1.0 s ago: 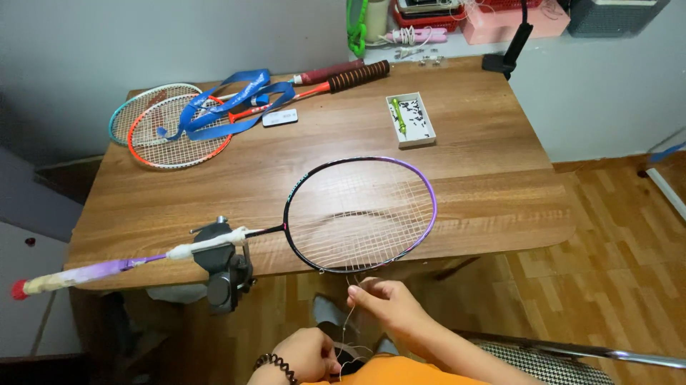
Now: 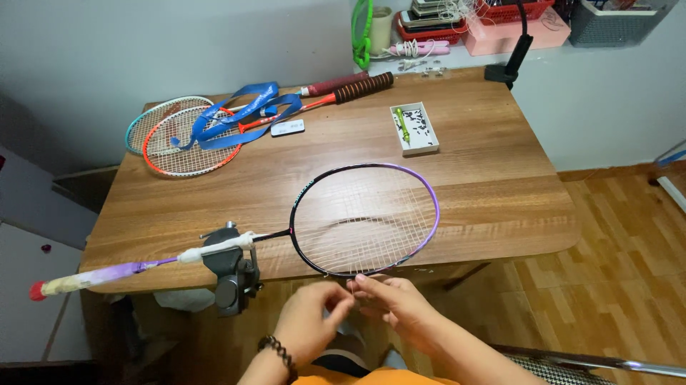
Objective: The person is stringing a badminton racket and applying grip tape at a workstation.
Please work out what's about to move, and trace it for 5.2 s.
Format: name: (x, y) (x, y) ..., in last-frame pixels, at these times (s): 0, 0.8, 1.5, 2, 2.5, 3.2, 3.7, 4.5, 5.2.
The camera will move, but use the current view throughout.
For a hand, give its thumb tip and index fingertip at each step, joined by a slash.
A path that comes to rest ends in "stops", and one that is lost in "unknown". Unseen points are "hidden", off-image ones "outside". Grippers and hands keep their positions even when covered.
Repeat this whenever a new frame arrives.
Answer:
thin white racket string: (353, 297) (361, 315) (349, 266) (347, 203) (332, 173) (338, 176) (334, 177) stops
left hand: (352, 305)/(350, 304) (349, 303)/(357, 307) (329, 274)/(336, 271) (290, 193)/(300, 187) (314, 177)/(315, 168) (315, 176)/(328, 187) (314, 174)/(327, 186) (315, 172)/(327, 187) (319, 168)/(326, 175)
right hand: (363, 279)/(352, 289) (371, 359)/(376, 359) (355, 247)/(350, 245) (343, 164)/(348, 148) (345, 163)/(338, 162) (352, 165)/(333, 160) (326, 168)/(333, 165) (326, 161)/(335, 165) (328, 162)/(338, 172)

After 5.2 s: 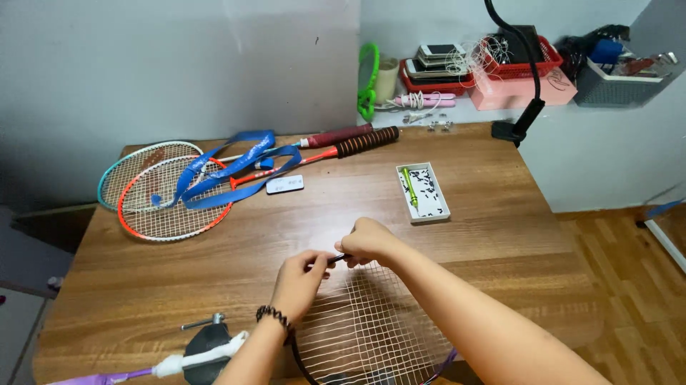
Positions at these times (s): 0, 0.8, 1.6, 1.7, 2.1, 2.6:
thin white racket string: (341, 263) (340, 243) (330, 235) (334, 237) (334, 237) (357, 235)
left hand: (327, 256)/(334, 260) (340, 226)/(341, 228) (324, 213)/(326, 217) (329, 216)/(332, 220) (330, 215)/(330, 220) (348, 234)/(351, 244)
right hand: (337, 245)/(347, 257) (341, 252)/(350, 259) (335, 250)/(340, 253) (338, 241)/(341, 245) (344, 223)/(347, 228) (354, 212)/(353, 221)

